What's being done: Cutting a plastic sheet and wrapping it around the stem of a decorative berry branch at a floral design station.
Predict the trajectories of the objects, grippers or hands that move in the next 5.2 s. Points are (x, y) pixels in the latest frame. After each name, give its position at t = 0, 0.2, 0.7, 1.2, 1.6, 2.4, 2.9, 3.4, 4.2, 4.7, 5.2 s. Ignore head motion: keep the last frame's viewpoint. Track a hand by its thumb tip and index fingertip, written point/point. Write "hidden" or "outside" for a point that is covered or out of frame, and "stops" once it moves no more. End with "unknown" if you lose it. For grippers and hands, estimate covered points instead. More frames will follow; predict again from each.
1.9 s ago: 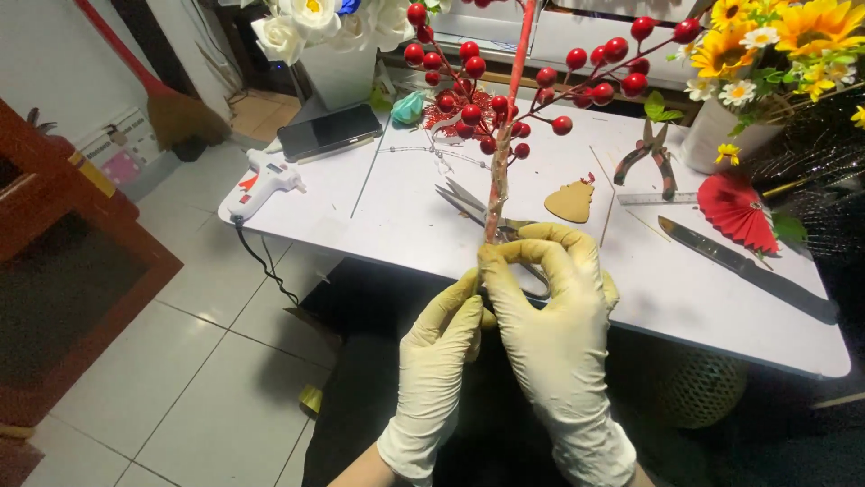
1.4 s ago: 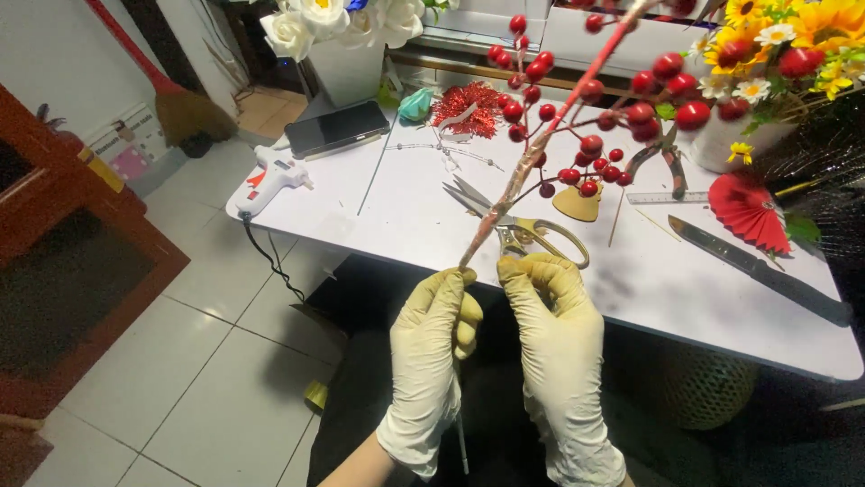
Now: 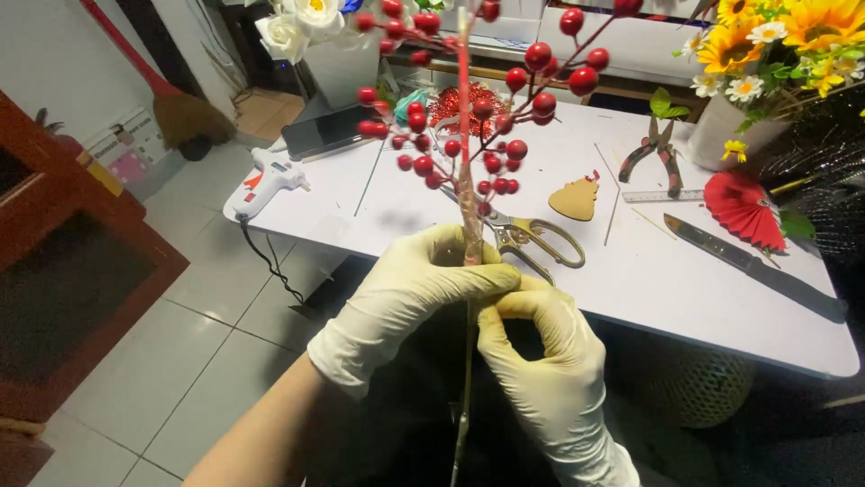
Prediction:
red berry branch: (465, 169) (435, 173) (283, 172) (354, 185) (346, 192) (408, 209) (403, 206) (419, 210) (449, 159) (435, 190) (465, 200)
clear plastic strip: hidden (482, 294) (463, 347) (443, 292) (467, 299) (472, 314) (475, 323) hidden hidden hidden hidden
left hand: (509, 278)/(500, 263) (488, 257)/(484, 235) (381, 234)/(377, 215) (443, 266)/(446, 235) (458, 264)/(457, 241) (499, 303)/(499, 268) (487, 278)/(480, 252) (501, 297)/(498, 266) (498, 281)/(500, 257) (487, 270)/(473, 243) (494, 292)/(486, 249)
right hand: (491, 310)/(497, 312) (508, 296)/(515, 298) (484, 337)/(480, 336) (453, 307)/(459, 310) (430, 348)/(485, 257) (477, 345)/(498, 323) (449, 346)/(511, 290) (497, 330)/(485, 319) (487, 307)/(479, 287) (450, 364)/(470, 283) (468, 323)/(482, 309)

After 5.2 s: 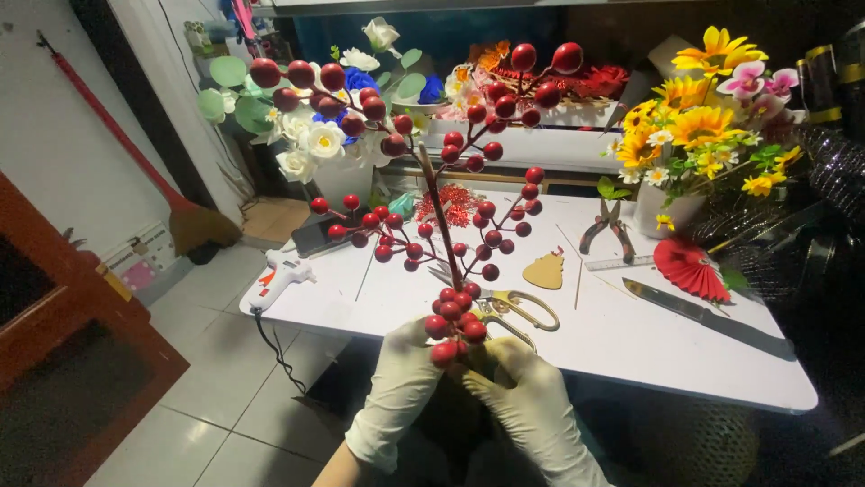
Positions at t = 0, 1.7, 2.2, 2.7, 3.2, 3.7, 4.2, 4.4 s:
red berry branch: (453, 271) (474, 247) (449, 267) (470, 260) (483, 299) (473, 287) (485, 278) (496, 248)
left hand: (481, 340)/(472, 308) (461, 365)/(472, 352) (465, 349)/(473, 342) (470, 361)/(473, 352) (434, 323)/(429, 293) (440, 309)/(436, 292) (414, 303)/(418, 286) (430, 289)/(427, 274)
right hand: (465, 374)/(476, 361) (505, 338)/(472, 312) (449, 335)/(444, 333) (455, 329)/(463, 315) (496, 325)/(478, 313) (468, 344)/(464, 337) (468, 340)/(467, 332) (459, 317)/(467, 308)

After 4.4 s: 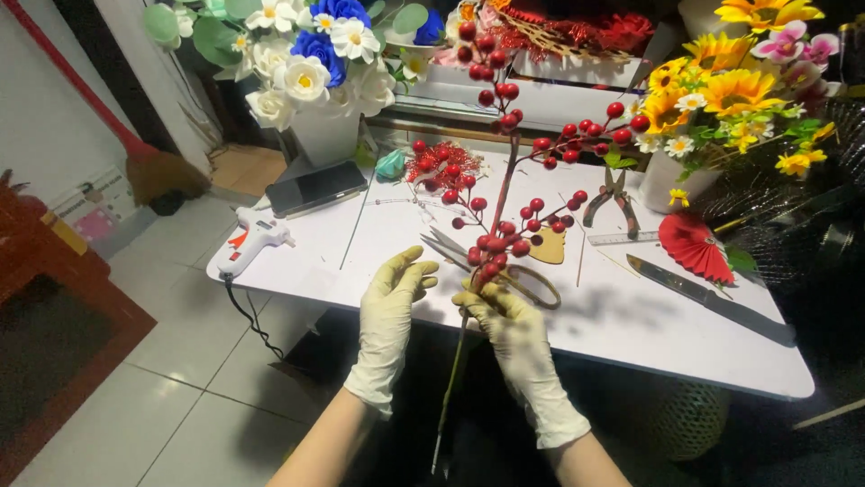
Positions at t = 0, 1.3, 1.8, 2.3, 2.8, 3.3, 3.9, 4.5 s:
red berry branch: (497, 221) hidden hidden (497, 204) (499, 206) (494, 192) (486, 190) (457, 184)

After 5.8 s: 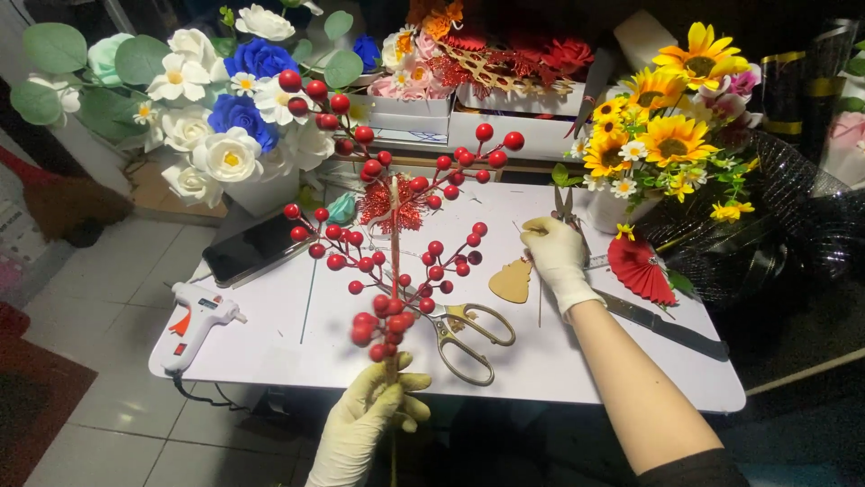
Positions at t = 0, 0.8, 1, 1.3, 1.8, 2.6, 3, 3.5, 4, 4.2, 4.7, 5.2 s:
red berry branch: (395, 277) (377, 283) (359, 280) (357, 271) (337, 308) (330, 292) (349, 291) (324, 294) (334, 296) (340, 295) (339, 305) (350, 301)
red and gold hanging ornament with cardboard back: (511, 283) (512, 282) (507, 271) (484, 270) (453, 383) (421, 364) (419, 362) (415, 366) (425, 373) (429, 374) (437, 380) (439, 379)
left hand: (397, 383)/(411, 358) (386, 390)/(394, 367) (384, 400)/(393, 355) (376, 383)/(389, 353) (433, 367)/(447, 348) (402, 361)/(406, 351) (400, 360)/(404, 347) (396, 360)/(397, 353) (406, 367)/(406, 358) (411, 369)/(411, 359) (420, 372)/(425, 366) (422, 374)/(422, 365)
right hand: (531, 239)/(522, 229) (530, 237)/(529, 247) (524, 226)/(526, 228) (491, 243)/(492, 250) (454, 324)/(462, 330) (457, 323)/(453, 293) (465, 310)/(467, 281) (480, 281)/(475, 266) (449, 320)/(446, 294) (469, 291)/(469, 270) (450, 326)/(451, 309) (473, 323)/(470, 291)

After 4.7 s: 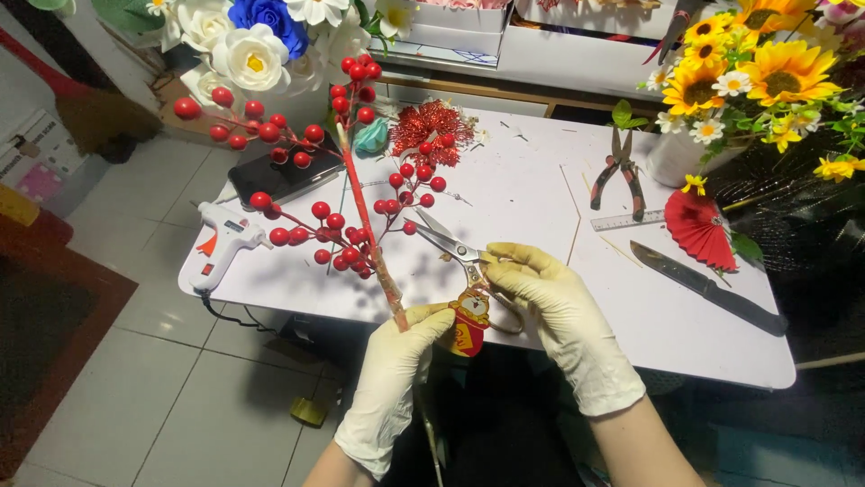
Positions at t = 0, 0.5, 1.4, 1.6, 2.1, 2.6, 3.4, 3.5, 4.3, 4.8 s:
red berry branch: (370, 237) (382, 234) (391, 238) (404, 245) (397, 238) (387, 241) (395, 243) (397, 243) (390, 235) (361, 232)
red and gold hanging ornament with cardboard back: (469, 325) (471, 325) (474, 331) (479, 337) (474, 340) (465, 337) (472, 343) (474, 343) (466, 334) (437, 319)
left hand: (453, 315)/(457, 310) (454, 317)/(453, 308) (455, 321)/(453, 313) (458, 325)/(459, 317) (457, 327)/(459, 319) (446, 327)/(447, 320) (452, 333)/(453, 323) (454, 332)/(455, 324) (447, 325)/(445, 316) (423, 314)/(422, 306)
right hand: (489, 271)/(490, 253) (516, 269)/(515, 234) (539, 275)/(542, 237) (552, 251)/(560, 225) (490, 304)/(485, 278) (546, 264)/(556, 244) (498, 288)/(495, 260) (501, 286)/(500, 258) (504, 275)/(502, 260) (539, 261)/(548, 236)

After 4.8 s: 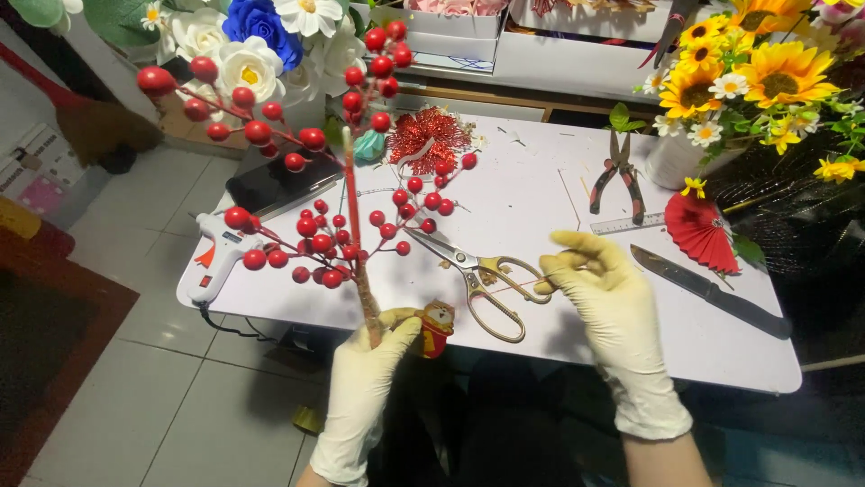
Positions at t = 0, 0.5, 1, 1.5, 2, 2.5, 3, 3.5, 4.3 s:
red berry branch: (357, 243) (370, 249) (413, 225) (385, 218) (370, 215) (372, 217) (382, 225) (383, 228) (336, 250)
red and gold hanging ornament with cardboard back: (435, 330) (448, 334) (473, 353) (464, 361) (506, 347) (473, 360) (465, 369) (457, 378) (470, 399)
left hand: (421, 325)/(420, 316) (427, 335)/(424, 315) (476, 321)/(472, 295) (469, 321)/(465, 306) (466, 310)/(460, 278) (472, 320)/(476, 320) (473, 329)/(472, 321) (471, 321)/(472, 310) (450, 320)/(455, 312)
right hand: (537, 270)/(546, 244) (546, 260)/(555, 229) (512, 268)/(511, 232) (532, 252)/(539, 219) (498, 279)/(491, 251) (520, 263)/(527, 236) (482, 315)/(485, 319) (480, 308)/(477, 304) (492, 322)/(484, 329)

